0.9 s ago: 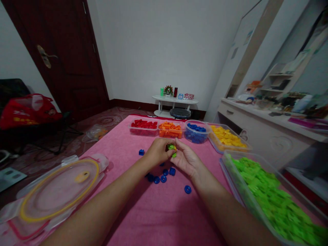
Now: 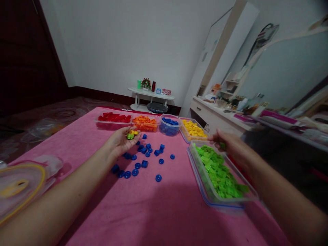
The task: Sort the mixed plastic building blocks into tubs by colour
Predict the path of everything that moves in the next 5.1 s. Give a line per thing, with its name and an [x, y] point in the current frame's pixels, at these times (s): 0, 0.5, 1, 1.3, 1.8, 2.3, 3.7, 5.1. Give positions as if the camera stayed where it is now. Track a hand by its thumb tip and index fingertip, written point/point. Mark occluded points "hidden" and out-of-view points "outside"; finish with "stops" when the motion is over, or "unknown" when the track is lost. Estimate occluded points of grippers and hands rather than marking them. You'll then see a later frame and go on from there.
small bunch of yellow blocks: [135, 133] [144, 135] [147, 141] [155, 140] [164, 137] hidden hidden hidden
green block: [130, 137] [141, 140] [146, 146] [153, 146] [155, 143] [158, 141] hidden hidden
left hand: [132, 129]/[136, 127] [138, 125]/[145, 128] [147, 128]/[155, 132] [153, 140]/[155, 135] [154, 145]/[157, 142] [159, 144]/[160, 142] [147, 136]/[149, 137] [114, 147]/[111, 144]
right hand: [215, 128]/[210, 139] [181, 134]/[173, 137] unknown

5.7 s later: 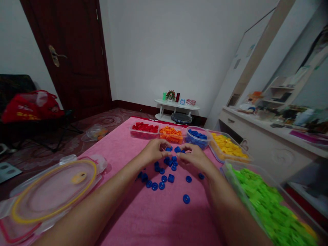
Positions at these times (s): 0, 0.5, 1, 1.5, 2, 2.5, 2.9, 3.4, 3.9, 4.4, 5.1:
handful of blue blocks: hidden hidden hidden hidden [172, 165] [169, 164] [170, 162] [168, 162] [165, 151] [175, 156] [209, 126]
left hand: [170, 153]/[171, 149] [174, 152]/[179, 142] [170, 146]/[174, 140] [161, 161]/[161, 153] [158, 168]/[162, 154] [155, 179]/[159, 175] [161, 166]/[162, 165] [171, 167]/[173, 158] [170, 155]/[169, 149] [176, 152]/[178, 147] [167, 144]/[171, 143]
right hand: [177, 155]/[179, 153] [175, 145]/[173, 147] unknown

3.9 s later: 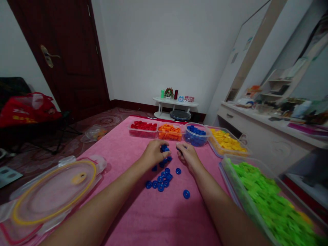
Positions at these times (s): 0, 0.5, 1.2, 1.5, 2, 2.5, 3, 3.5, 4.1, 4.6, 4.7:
handful of blue blocks: [165, 148] [174, 153] [208, 122] hidden hidden hidden hidden hidden hidden hidden hidden
handful of blue blocks: hidden hidden hidden hidden [183, 187] [174, 155] [171, 154] [170, 156] hidden hidden hidden
left hand: [169, 152]/[169, 146] [175, 149]/[177, 144] [166, 141]/[170, 140] [166, 150]/[167, 145] [166, 166]/[171, 159] [160, 167]/[164, 163] [160, 157]/[160, 153] [174, 148]/[176, 142] [169, 143]/[172, 142] [167, 172]/[173, 159] [161, 186]/[172, 167]

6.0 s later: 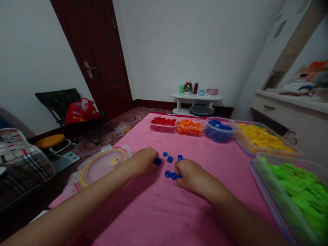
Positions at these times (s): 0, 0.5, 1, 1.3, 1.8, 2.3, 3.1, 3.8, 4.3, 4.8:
handful of blue blocks: [157, 161] [171, 149] [197, 145] [197, 149] [226, 126] hidden hidden hidden hidden hidden
handful of blue blocks: hidden hidden hidden hidden [188, 138] [186, 137] [185, 160] [184, 148] [194, 143] hidden
left hand: [154, 165]/[156, 164] [170, 154]/[169, 154] [200, 146]/[201, 146] [195, 144]/[197, 142] [192, 142]/[193, 141] [188, 141]/[189, 140] [173, 166]/[173, 155] [175, 144]/[178, 142] [186, 137]/[186, 135] [177, 155]/[171, 150]
right hand: [180, 181]/[179, 177] [188, 145]/[189, 147] [198, 142]/[191, 142] [198, 138]/[195, 145] [228, 116]/[223, 122] [220, 116]/[212, 117] [184, 168]/[183, 161] [184, 139]/[180, 144] [193, 135]/[192, 138] [226, 104]/[222, 112]

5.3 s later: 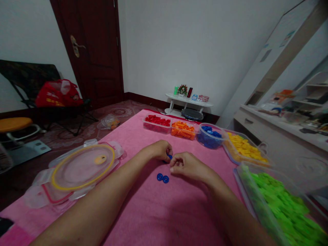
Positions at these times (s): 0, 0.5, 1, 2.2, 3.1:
few round blue blocks: [163, 178] [175, 156] [193, 152] hidden hidden
left hand: [169, 162]/[171, 158] [169, 150]/[168, 147] [183, 144]/[186, 142] [177, 154]/[181, 156] [117, 152]/[125, 143]
right hand: [170, 171]/[170, 169] [175, 150]/[174, 151] [196, 146]/[193, 146] [202, 126]/[202, 129] [168, 147]/[166, 152]

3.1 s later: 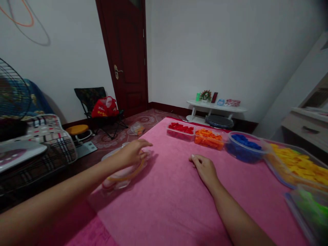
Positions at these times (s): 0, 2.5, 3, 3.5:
round clear lid with yellow seal: [125, 169] [251, 138] [249, 141] [251, 141]
left hand: [146, 155]/[153, 148] [235, 140]/[237, 134] [237, 149]/[248, 141] [239, 148]/[243, 143]
right hand: [193, 155]/[190, 160] [267, 130]/[263, 134] [243, 134]/[240, 129] [242, 136]/[237, 133]

